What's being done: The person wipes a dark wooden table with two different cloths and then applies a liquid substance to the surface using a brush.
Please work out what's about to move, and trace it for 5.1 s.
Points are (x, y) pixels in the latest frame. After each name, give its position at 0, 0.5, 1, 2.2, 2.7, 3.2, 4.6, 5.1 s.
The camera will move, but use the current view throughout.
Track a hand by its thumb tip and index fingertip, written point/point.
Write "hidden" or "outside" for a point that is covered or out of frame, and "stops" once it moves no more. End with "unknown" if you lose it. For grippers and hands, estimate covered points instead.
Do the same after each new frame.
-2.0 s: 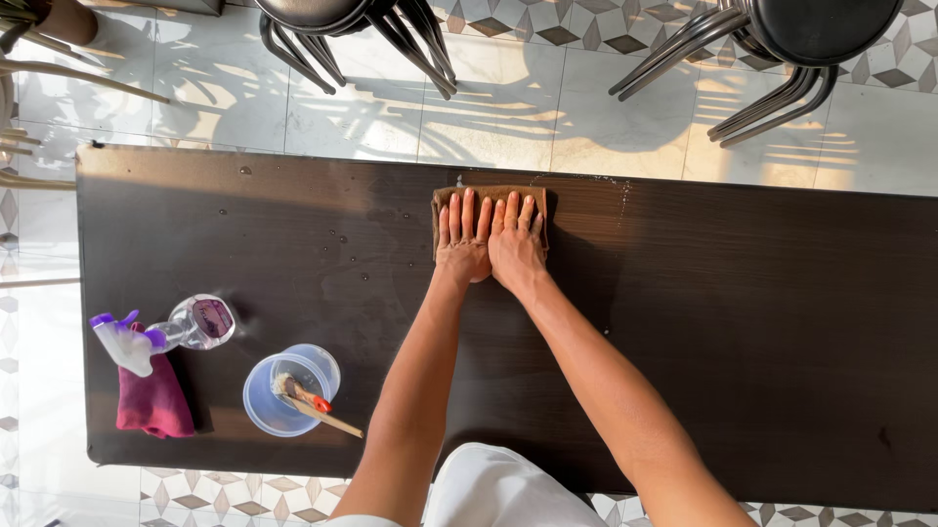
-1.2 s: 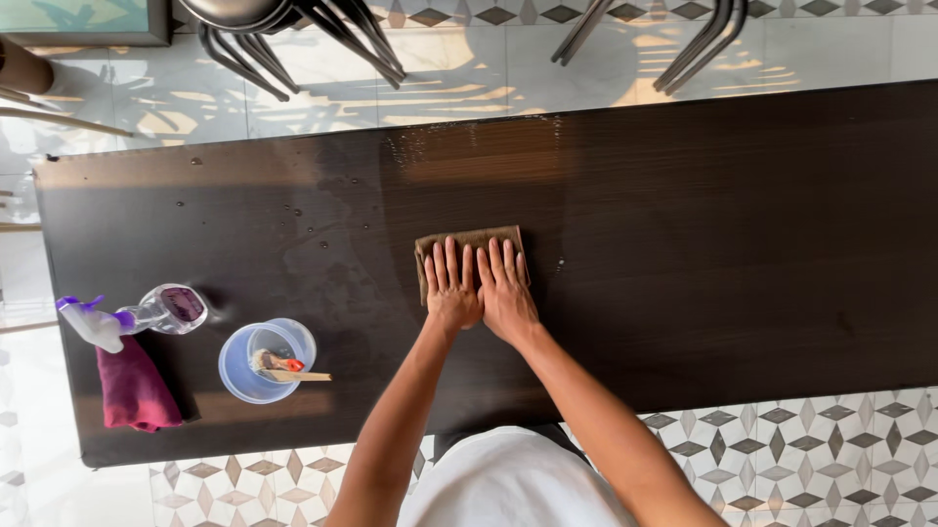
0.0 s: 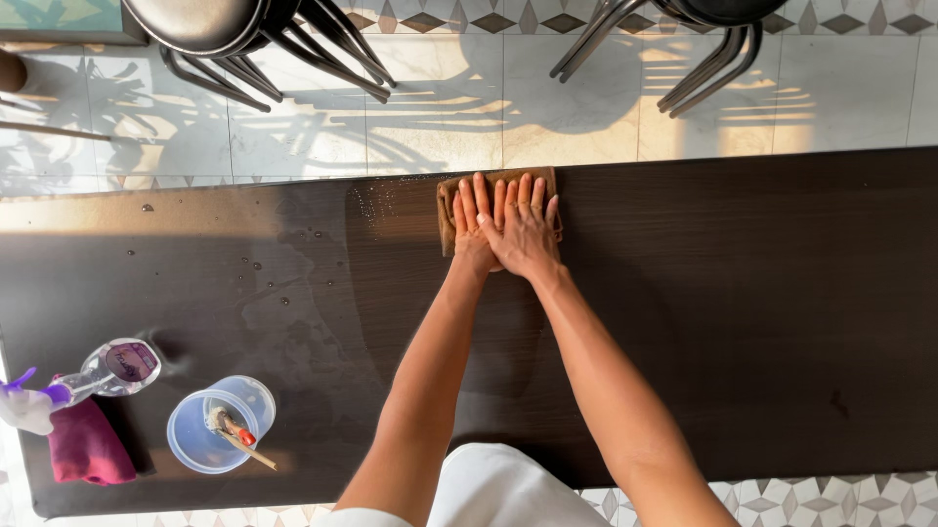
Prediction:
brown folded cloth: (498, 214) (496, 215) (451, 326) (410, 188) (460, 296) (478, 271) (451, 332) (449, 321)
left hand: (518, 244)/(505, 183) (511, 232)/(500, 188) (470, 344)/(451, 305) (430, 215)/(404, 165) (483, 327)/(458, 278) (496, 305)/(478, 248) (462, 360)/(446, 315) (462, 346)/(438, 304)
right hand: (482, 215)/(514, 182) (477, 231)/(515, 192) (429, 349)/(462, 301) (379, 212)/(413, 158) (438, 322)/(467, 271) (457, 289)/(487, 242) (428, 361)/(458, 305) (430, 349)/(452, 300)

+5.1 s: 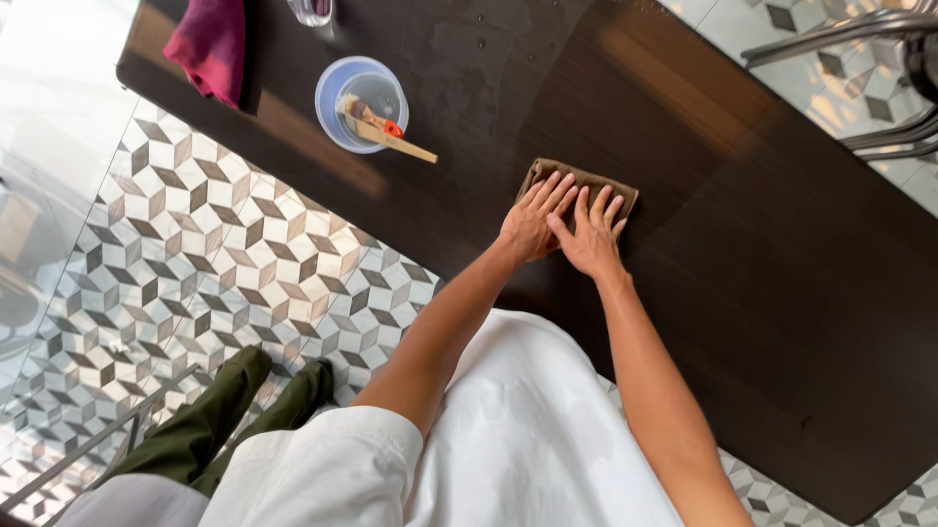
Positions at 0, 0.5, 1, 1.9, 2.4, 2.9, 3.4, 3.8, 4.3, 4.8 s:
brown folded cloth: (575, 206) (593, 167) (608, 110) (599, 95) (571, 171) (615, 84) (636, 61) (611, 182) (605, 201) (659, 111)
left hand: (565, 236)/(576, 185) (579, 204)/(587, 148) (589, 147)/(602, 90) (577, 150)/(593, 82) (554, 208)/(568, 155) (588, 126)/(605, 69) (610, 116)/(637, 43) (589, 232)/(611, 166) (592, 254)/(604, 183) (644, 167)/(656, 95)
right hand: (549, 218)/(586, 190) (562, 181)/(603, 150) (574, 119)/(620, 91) (567, 120)/(609, 77) (540, 185)/(581, 148) (581, 96)/(623, 53) (609, 70)/(653, 37) (583, 194)/(628, 160) (573, 209)/(618, 177) (627, 123)/(671, 88)

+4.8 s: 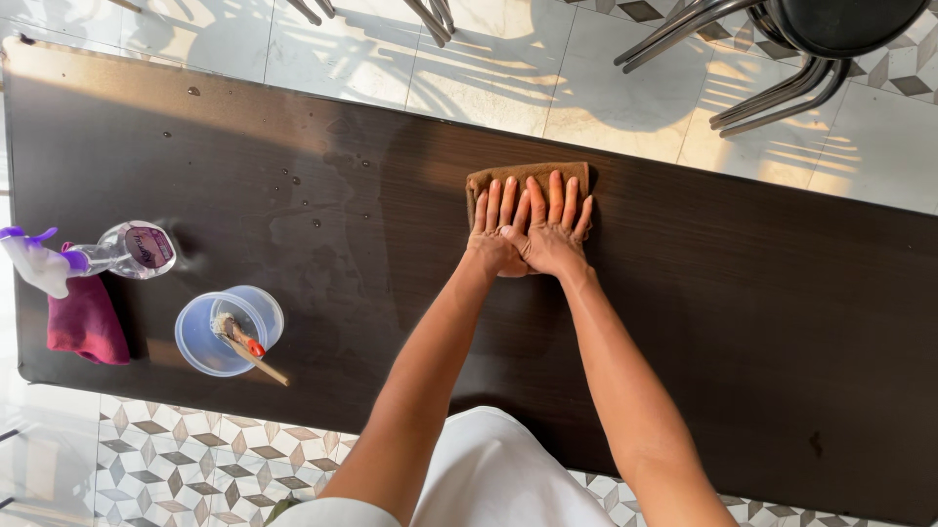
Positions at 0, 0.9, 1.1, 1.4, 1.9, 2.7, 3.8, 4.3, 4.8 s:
brown folded cloth: (529, 206) (513, 280) (483, 305) (479, 270) (485, 166) (495, 280) (559, 169) (541, 249) (480, 280)
left hand: (536, 259)/(522, 192) (512, 328)/(511, 262) (477, 345)/(479, 290) (470, 307)/(473, 254) (478, 207)/(482, 146) (504, 346)/(485, 276) (560, 216)/(564, 142) (533, 305)/(539, 239) (487, 335)/(476, 268)
right hand: (500, 231)/(534, 180) (480, 300)/(523, 253) (441, 323)/(491, 276) (430, 285)/(486, 239) (439, 177)/(492, 134) (460, 316)/(495, 264) (532, 181)/(573, 138) (502, 273)/(549, 228) (434, 303)/(487, 254)

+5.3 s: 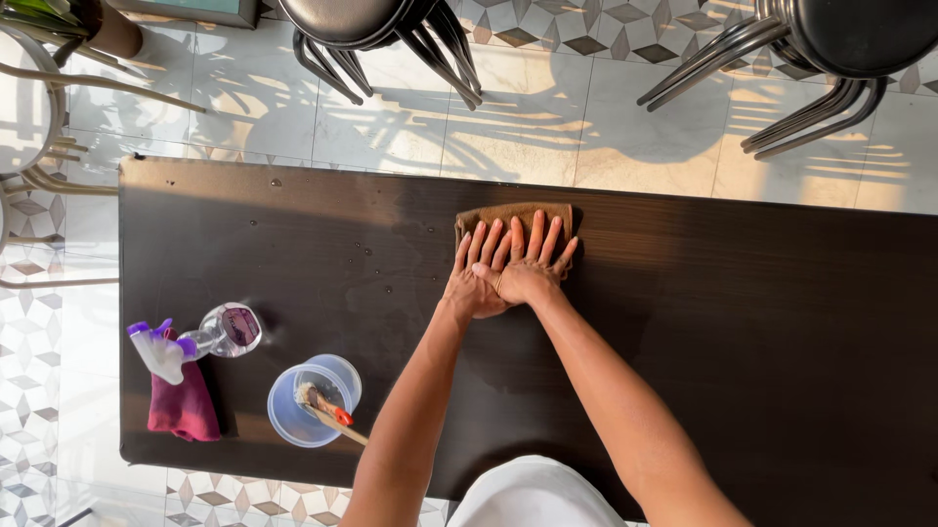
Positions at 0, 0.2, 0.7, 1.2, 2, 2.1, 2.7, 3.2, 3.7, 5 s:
brown folded cloth: (514, 246) (516, 213) (522, 216) (519, 319) (491, 276) (491, 259) (485, 209) (524, 317) (533, 324) (547, 294)
left hand: (518, 287)/(508, 231) (523, 259)/(510, 200) (531, 271)/(512, 209) (532, 376)/(513, 311) (488, 316)/(485, 262) (488, 298)/(485, 244) (526, 266)/(478, 204) (545, 380)/(519, 311) (544, 392)/(533, 312) (551, 360)/(547, 284)
right hand: (472, 267)/(519, 216) (475, 239)/(521, 187) (482, 251)/(522, 194) (484, 352)/(523, 294) (447, 297)/(494, 246) (447, 279)/(496, 229) (462, 253)/(480, 187) (496, 360)/(527, 300) (502, 352)/(537, 299) (517, 324)/(556, 275)

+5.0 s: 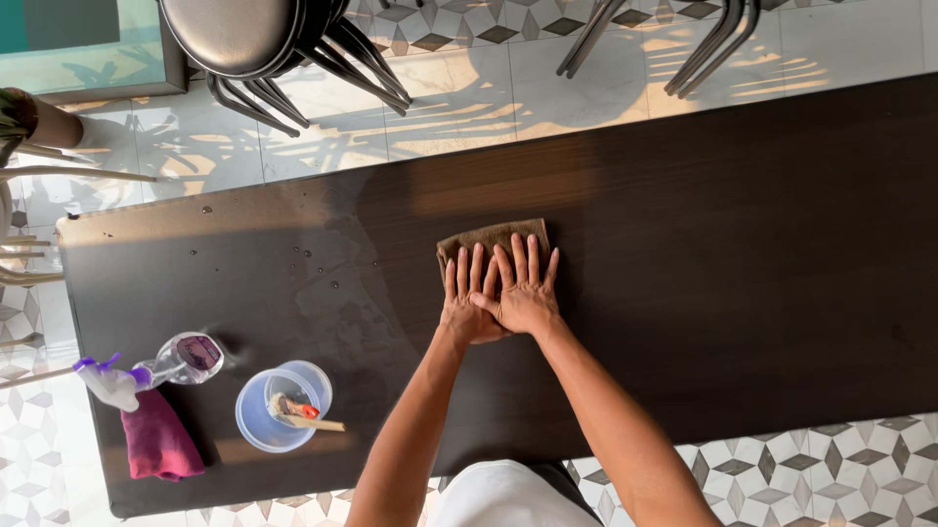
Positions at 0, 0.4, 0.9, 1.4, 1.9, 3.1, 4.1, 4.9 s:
brown folded cloth: (497, 265) (506, 309) (523, 236) (534, 175) (532, 167) (427, 238) (457, 265) (528, 281)
left hand: (516, 326)/(495, 256) (522, 378)/(506, 300) (545, 297)/(523, 226) (538, 224)/(533, 157) (564, 245)/(530, 170) (467, 287)/(423, 240) (484, 329)/(457, 266) (521, 318)/(508, 270)
right hand: (473, 298)/(501, 245) (483, 339)/(512, 289) (495, 259)/(529, 214) (499, 180)/(545, 149) (512, 216)/(526, 155) (408, 282)/(417, 220) (441, 309)/(458, 252) (496, 308)/(516, 257)

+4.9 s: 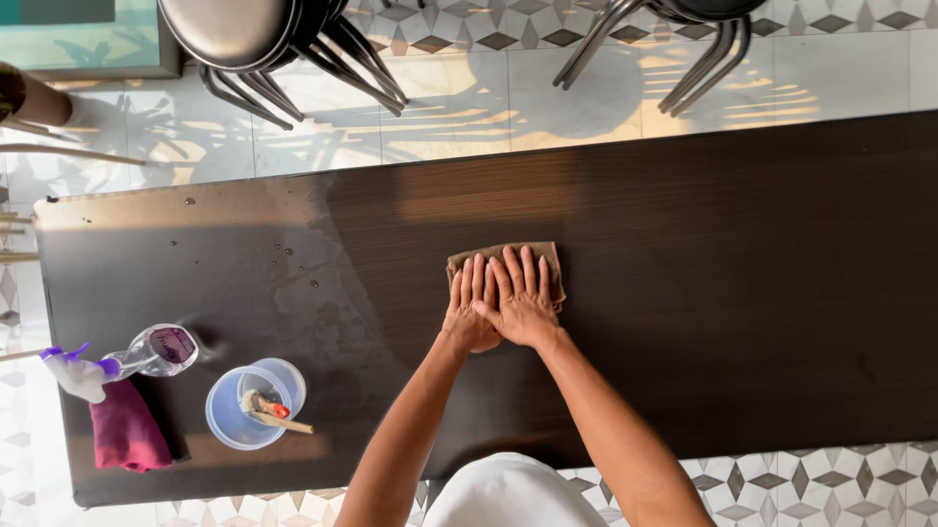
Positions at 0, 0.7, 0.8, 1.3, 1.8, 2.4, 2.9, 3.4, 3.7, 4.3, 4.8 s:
brown folded cloth: (506, 284) (526, 182) (527, 181) (504, 278) (442, 273) (389, 196) (407, 245) (493, 301) (504, 273) (515, 190) (527, 169)
left hand: (498, 319)/(488, 272) (519, 221)/(512, 159) (523, 218)/(516, 156) (494, 316)/(492, 260) (446, 311)/(424, 261) (386, 225)/(368, 173) (426, 285)/(386, 237) (503, 344)/(477, 285) (520, 321)/(489, 259) (539, 242)/(496, 180) (535, 230)/(514, 150)
right hand: (474, 309)/(495, 260) (492, 197)/(516, 153) (496, 195)/(524, 154) (467, 299)/(501, 252) (400, 303)/(426, 248) (346, 215)/(375, 166) (377, 280)/(389, 225) (464, 325)/(484, 275) (475, 298)/(495, 246) (486, 217)/(502, 166) (490, 186)/(519, 142)

